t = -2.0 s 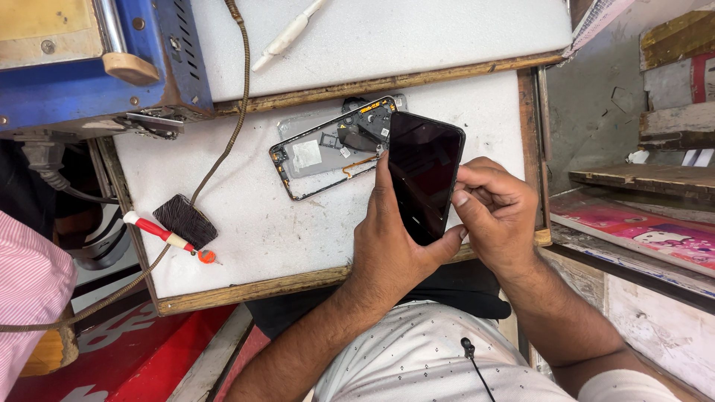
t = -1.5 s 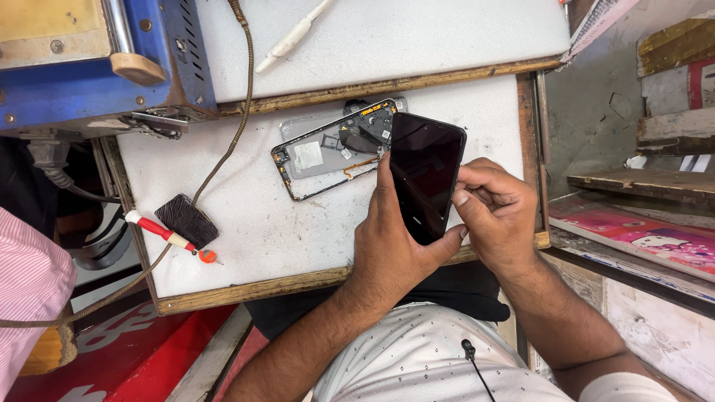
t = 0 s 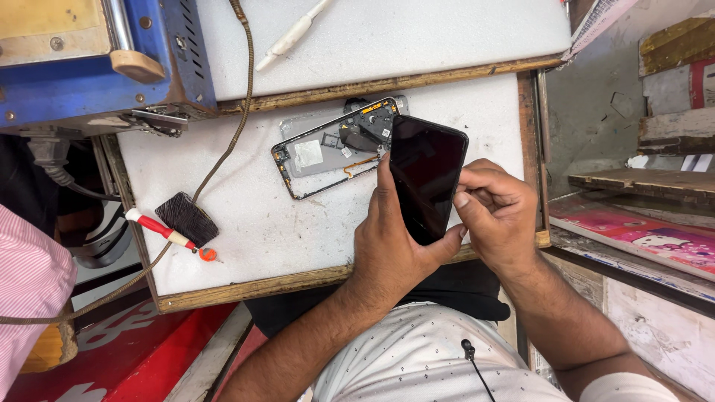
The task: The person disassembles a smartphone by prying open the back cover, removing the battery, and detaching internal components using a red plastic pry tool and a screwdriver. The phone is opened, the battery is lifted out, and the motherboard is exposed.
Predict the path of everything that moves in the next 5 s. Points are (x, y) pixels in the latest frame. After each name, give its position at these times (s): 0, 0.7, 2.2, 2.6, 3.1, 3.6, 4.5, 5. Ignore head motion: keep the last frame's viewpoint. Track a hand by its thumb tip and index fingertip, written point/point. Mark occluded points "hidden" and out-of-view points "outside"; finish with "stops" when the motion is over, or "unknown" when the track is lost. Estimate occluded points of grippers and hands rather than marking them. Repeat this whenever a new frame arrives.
black smartphone with exposed internals: (427, 179) (404, 196) (384, 201) (392, 208) (380, 202) (377, 194) (373, 189) (367, 189)
white phone battery with yellow edges: hidden hidden (379, 203) (387, 210) (369, 201) (367, 191) hidden hidden
left hand: (460, 230)/(388, 153) (397, 239)/(407, 194) (345, 203)/(367, 175) (356, 200)/(374, 182) (405, 237)/(411, 221) (389, 231)/(400, 208) (393, 207)/(406, 205) (404, 201)/(412, 196)
right hand: (455, 195)/(452, 176) (473, 169)/(465, 148) (455, 167)/(445, 157) (457, 166)/(450, 152) (434, 193)/(429, 164) (425, 223)/(417, 172) (435, 199)/(425, 166) (435, 198)/(425, 167)

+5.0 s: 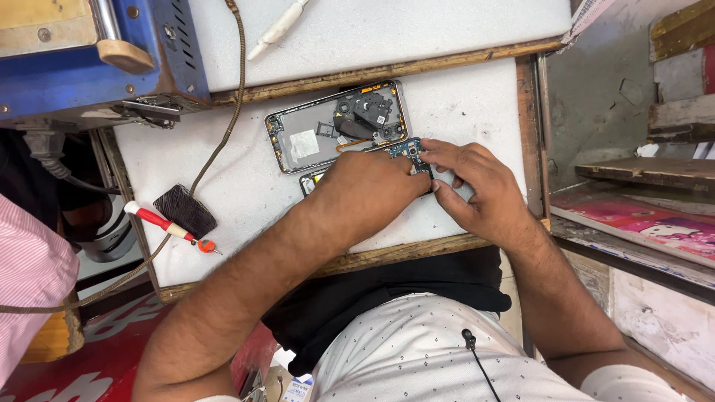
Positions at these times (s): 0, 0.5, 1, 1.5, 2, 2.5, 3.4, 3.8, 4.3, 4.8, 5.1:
black smartphone with exposed internals: (366, 179) (366, 181) (368, 181) (366, 181) (363, 182) (362, 182) (395, 161) (404, 190) (406, 192) (407, 192) (437, 178)
white phone battery with yellow edges: hidden (354, 185) (356, 184) (355, 182) (352, 184) (352, 183) (389, 172) (403, 197) (404, 199) (405, 198) (424, 220)
left hand: (403, 190)/(412, 185) (366, 224)/(357, 200) (362, 221)/(365, 203) (365, 212)/(363, 204) (374, 221)/(358, 207) (372, 217)/(366, 207) (409, 206)/(397, 210) (420, 221)/(415, 216) (425, 227)/(426, 227) (425, 230)/(424, 229) (392, 226)/(387, 239)
right hand: (435, 187)/(424, 155) (433, 186)/(422, 164) (434, 185)/(422, 164) (417, 196)/(413, 179) (413, 199)/(408, 180) (411, 204)/(408, 183) (416, 223)/(414, 123) (417, 192)/(371, 166) (424, 195)/(373, 160) (425, 202)/(375, 160) (451, 176)/(392, 161)

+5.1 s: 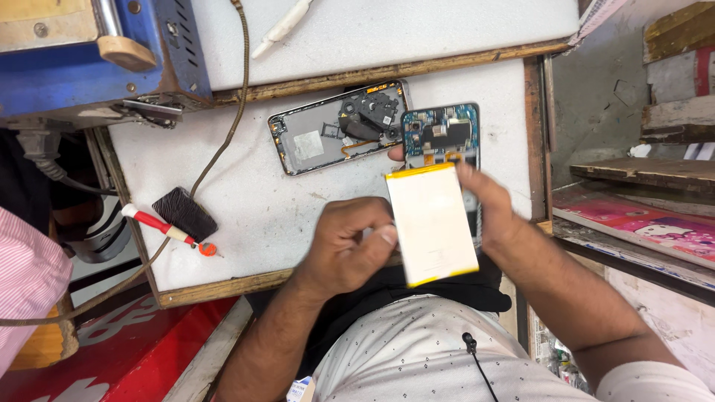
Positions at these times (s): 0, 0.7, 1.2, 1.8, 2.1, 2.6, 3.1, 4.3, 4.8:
black smartphone with exposed internals: (442, 181) (441, 185) (446, 188) (442, 191) (441, 191) (428, 187) (387, 202) (431, 165) (430, 177)
white phone battery with yellow edges: (432, 224) (292, 203) (269, 151) (277, 149) stops
left hand: (399, 230)/(393, 242) (267, 201)/(281, 211) (310, 158)/(301, 162) (314, 159)/(301, 154) (371, 207)/(354, 186) (373, 207)/(378, 179) (344, 200)/(359, 176) (419, 226)/(410, 202) (436, 237)/(425, 203)
right hand: (459, 179)/(396, 162) (506, 160)/(403, 156) (502, 157)/(408, 153) (495, 161)/(405, 155) (493, 159)/(406, 155) (507, 153)/(439, 124) (485, 153)/(475, 131) (472, 177)/(462, 131) (478, 182)/(457, 146)

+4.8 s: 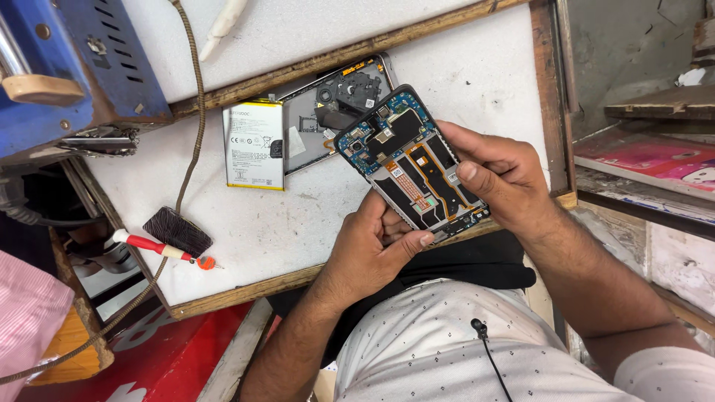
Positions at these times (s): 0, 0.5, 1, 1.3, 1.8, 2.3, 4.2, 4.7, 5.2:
black smartphone with exposed internals: (413, 168) (412, 167) (407, 173) (361, 200) (360, 202) (343, 212) (365, 196) (367, 193) (363, 181)
left hand: (426, 232)/(414, 194) (426, 233)/(412, 197) (387, 225)/(378, 174) (319, 202)/(334, 171) (312, 206)/(313, 178) (362, 255)/(354, 212) (376, 232)/(366, 188) (375, 230)/(365, 187) (372, 223)/(362, 185)
right hand: (464, 169)/(440, 129) (465, 167)/(437, 131) (478, 159)/(457, 108) (492, 136)/(474, 108) (443, 146)/(433, 131) (432, 124)/(422, 116) unknown

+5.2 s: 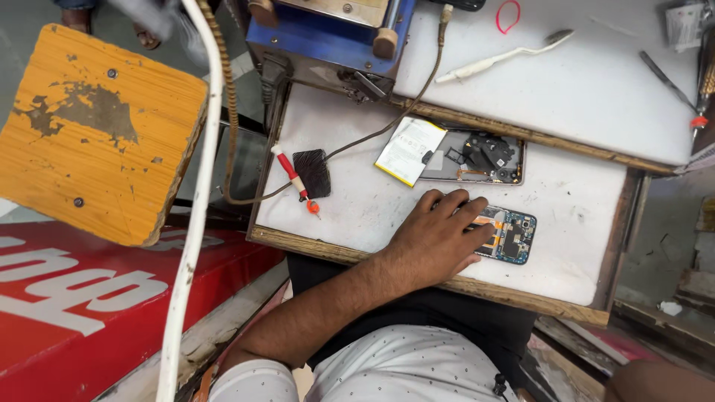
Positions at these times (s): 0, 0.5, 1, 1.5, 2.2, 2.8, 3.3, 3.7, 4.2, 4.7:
black smartphone with exposed internals: (487, 230) (486, 231) (481, 229) (489, 235) (484, 232) (488, 236) (485, 235) (478, 240) (478, 241) (490, 231)
left hand: (472, 265)/(486, 232) (482, 254)/(494, 233) (491, 248)/(506, 246) (497, 246)/(507, 249) (488, 225)/(505, 220) (499, 234)/(514, 236) (498, 234)/(507, 233) (502, 233)/(518, 235) (497, 231)/(519, 231) (494, 240)/(514, 235)

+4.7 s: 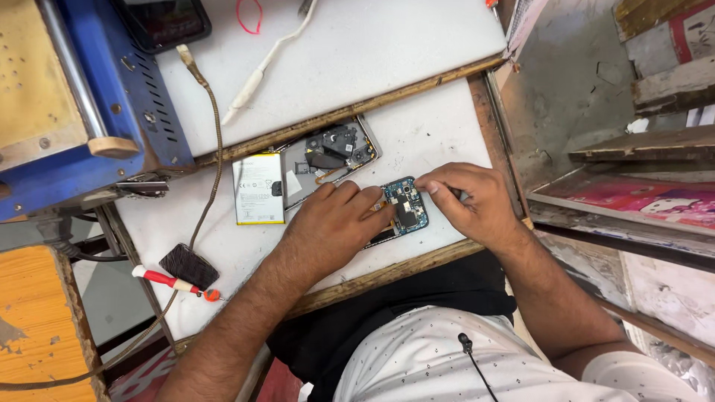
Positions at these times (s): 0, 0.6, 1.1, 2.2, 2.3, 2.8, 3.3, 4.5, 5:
red and white screwdriver: (175, 284) (175, 284) (175, 284) (175, 284) (175, 284) (175, 284) (175, 284) (147, 295) (385, 240)
left hand: (372, 225)/(385, 210) (380, 231)/(396, 214) (382, 234)/(391, 221) (214, 239)/(208, 233) (198, 255)/(191, 249) (190, 259)/(183, 256) (194, 251)/(185, 247) (163, 291)/(102, 275) (409, 247)/(390, 228)
right hand: (428, 183)/(421, 181) (429, 181)/(422, 181) (432, 182)/(424, 181) (435, 177)/(426, 168) (434, 176)/(426, 167) (436, 179)/(427, 171) (436, 179)/(427, 172) (429, 183)/(420, 177) (429, 184)/(419, 175)

